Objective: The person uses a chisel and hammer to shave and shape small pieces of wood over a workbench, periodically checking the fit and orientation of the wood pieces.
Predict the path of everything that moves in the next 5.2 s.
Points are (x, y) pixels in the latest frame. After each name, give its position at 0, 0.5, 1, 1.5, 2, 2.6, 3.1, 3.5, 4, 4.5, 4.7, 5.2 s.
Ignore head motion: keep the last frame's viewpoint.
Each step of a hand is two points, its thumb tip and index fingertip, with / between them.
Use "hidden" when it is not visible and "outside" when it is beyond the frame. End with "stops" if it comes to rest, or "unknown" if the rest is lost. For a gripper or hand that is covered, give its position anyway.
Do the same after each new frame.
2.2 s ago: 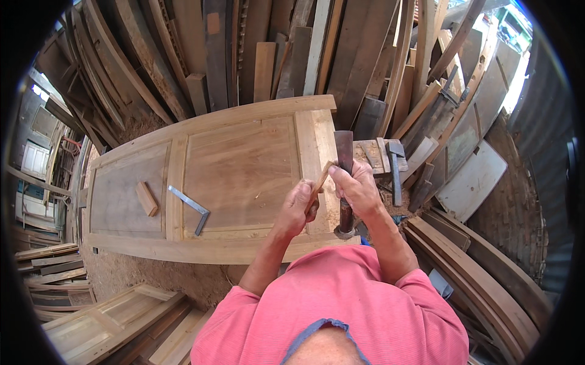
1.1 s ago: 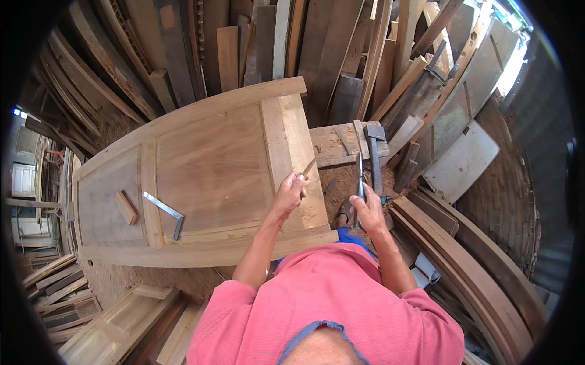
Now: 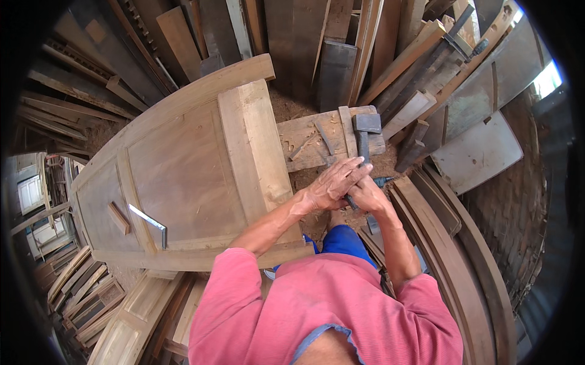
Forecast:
wide chisel with dark handle: (347, 193) (303, 127) (302, 121) (310, 123) (313, 122) (306, 125) (306, 129) (306, 128) (305, 128) (309, 128) (312, 131) (265, 134)
hatchet-style hammer: (364, 141) (364, 149) (371, 155) (395, 136) (399, 147) (407, 142) (344, 110) (330, 117) (342, 109) (345, 119) (333, 121) (366, 149)
left hand: (346, 193)/(366, 165) (322, 131)/(318, 123) (318, 114)/(311, 113) (328, 127)/(323, 121) (328, 125)/(322, 117) (324, 125)/(317, 123) (326, 135)/(319, 128) (322, 135)/(321, 124) (323, 135)/(319, 128) (326, 137)/(324, 126) (329, 137)/(327, 126) (288, 130)/(279, 128)
right hand: (348, 184)/(344, 173) (356, 156)/(369, 149) (366, 154)/(370, 153) (378, 158)/(388, 144) (380, 159)/(387, 141) (379, 159)/(389, 140) (350, 145)/(356, 126) (346, 149)/(350, 136) (343, 141)/(353, 129) (346, 147)/(351, 134) (351, 148)/(352, 134) (356, 151)/(362, 150)

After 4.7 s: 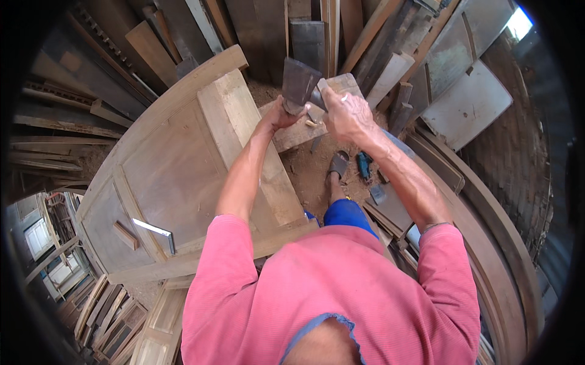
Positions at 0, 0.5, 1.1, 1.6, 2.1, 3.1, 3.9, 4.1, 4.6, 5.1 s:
wide chisel with dark handle: (292, 107) (245, 117) (312, 159) (287, 154) (275, 192) (257, 184) (255, 185) (256, 186) (256, 186) (254, 194)
hatchet-style hammer: (309, 91) (351, 116) (343, 107) stops
left hand: (310, 109)/(306, 99) (267, 109)/(258, 109) (320, 172)/(333, 144) (291, 148)/(288, 143) (271, 180)/(274, 178) (247, 171)/(253, 174) (244, 171)/(250, 176) (243, 171)/(251, 176) (243, 174)/(252, 177) (237, 177)/(248, 180)
right hand: (332, 113)/(331, 100) (341, 119)/(347, 118) (325, 133)/(312, 139) (300, 153)/(292, 148) (254, 120)/(256, 135) (308, 192)/(305, 192) (312, 188)/(309, 187) (311, 188)/(308, 187) (308, 193)/(304, 192) (303, 195)/(299, 195)

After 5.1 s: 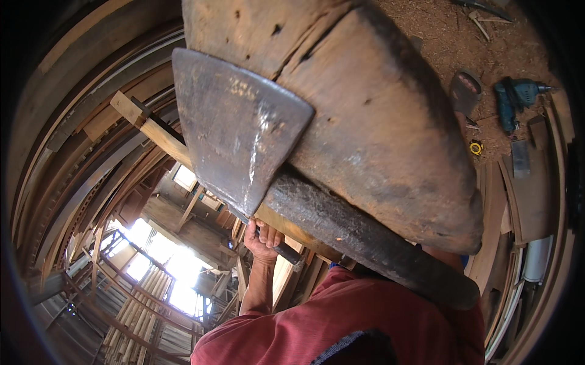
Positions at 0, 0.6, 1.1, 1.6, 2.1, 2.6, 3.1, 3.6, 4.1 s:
wide chisel with dark handle: (270, 241) (276, 244) (268, 235) (281, 199) (255, 171) (258, 181) (341, 225) (325, 218) (302, 197)
left hand: (249, 220)/(260, 224) (250, 221)/(258, 224) (253, 217)/(267, 220) (286, 236)/(307, 205) (381, 200)/(392, 186) (285, 224)/(270, 212) stops
right hand: (378, 184)/(376, 176) (384, 181)/(385, 171) (350, 232)/(351, 214) (311, 244)/(309, 211) (257, 183)/(245, 153) (274, 195)/(267, 170) (368, 245)/(358, 222) (339, 230)/(333, 213) (294, 208)/(283, 194)

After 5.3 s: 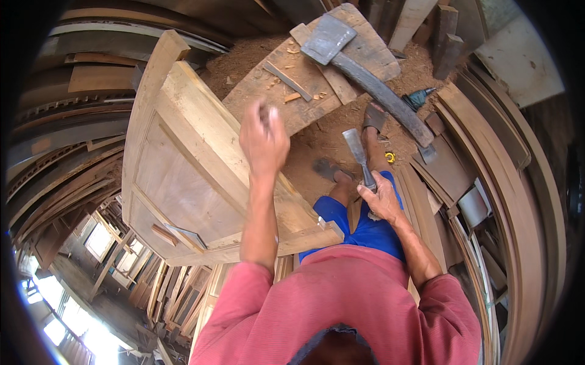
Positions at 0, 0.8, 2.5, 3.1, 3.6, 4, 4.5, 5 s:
wide chisel with dark handle: (363, 164) (374, 185) (246, 330) (229, 332) (239, 341) (251, 353) (233, 325) (237, 337)
long thin wooden strip: (287, 80) (296, 162) (203, 288) (187, 290) (194, 304) (224, 292) (212, 295) (184, 293)
left hand: (280, 113)/(261, 103) (292, 159)/(286, 145) (208, 303)/(226, 296) (180, 296)/(193, 295) (200, 315)/(214, 310) (218, 295)/(236, 303) (205, 302)/(224, 302) (186, 302)/(196, 299)
right hand: (360, 189)/(366, 187) (362, 194)/(364, 188) (229, 324)/(230, 323) (205, 331)/(201, 323) (219, 336)/(222, 333) (226, 354)/(217, 341) (207, 325)/(202, 313) (215, 330)/(216, 328)

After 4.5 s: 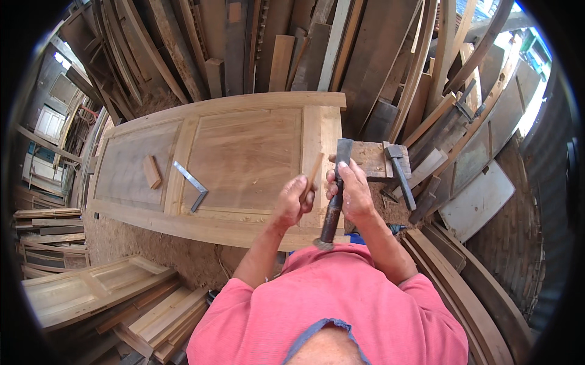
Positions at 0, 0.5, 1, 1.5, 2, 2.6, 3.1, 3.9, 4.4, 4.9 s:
wide chisel with dark handle: (335, 193) (302, 223) (334, 220) (370, 216) (315, 202) (321, 207) (333, 188) (317, 201) (331, 201) (358, 186)
long thin wooden strip: (311, 179) (303, 153) (309, 159) (274, 235) (294, 144) (296, 168) (312, 172) (291, 175) (310, 173) (341, 187)
left hand: (304, 176)/(315, 190) (287, 163)/(296, 169) (294, 174)/(303, 185) (287, 208)/(293, 217) (285, 146)/(297, 157) (289, 184)/(292, 184) (304, 172)/(315, 184) (288, 180)/(290, 181) (302, 176)/(308, 182) (335, 193)/(337, 193)
right hand: (335, 167)/(328, 165) (295, 196)/(290, 200) unknown

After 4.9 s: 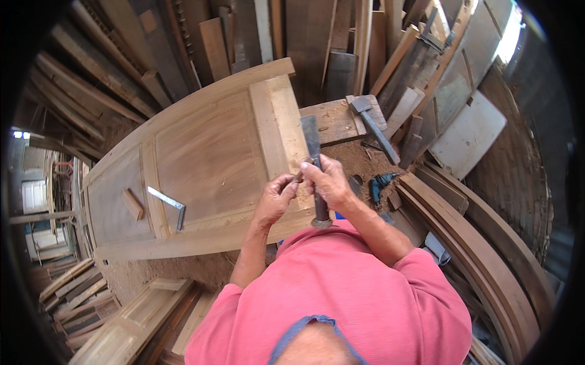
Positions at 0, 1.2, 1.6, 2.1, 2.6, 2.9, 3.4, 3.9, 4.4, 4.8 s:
wide chisel with dark handle: (316, 172) (333, 170) (343, 166) (349, 172) (359, 158) (348, 124) stops
long thin wooden strip: (296, 178) (285, 179) (281, 178) (296, 166) (261, 176) (261, 177) (260, 183) stops
left hand: (295, 183)/(298, 181) (298, 191)/(293, 191) (288, 187)/(290, 180) (301, 178)/(299, 172) (271, 183)/(259, 179) (272, 182)/(254, 175) (301, 172)/(289, 158) (302, 174)/(288, 163) (306, 177)/(288, 173) (301, 171)/(289, 160)
right hand: (304, 164)/(303, 169) (326, 165)/(325, 167) (337, 164)/(337, 168) (343, 166)/(343, 170) (357, 159)/(358, 150) (350, 134)/(350, 119) (342, 150)/(342, 144) (335, 187)/(337, 186) (328, 189)/(331, 189) (337, 189)/(336, 191)

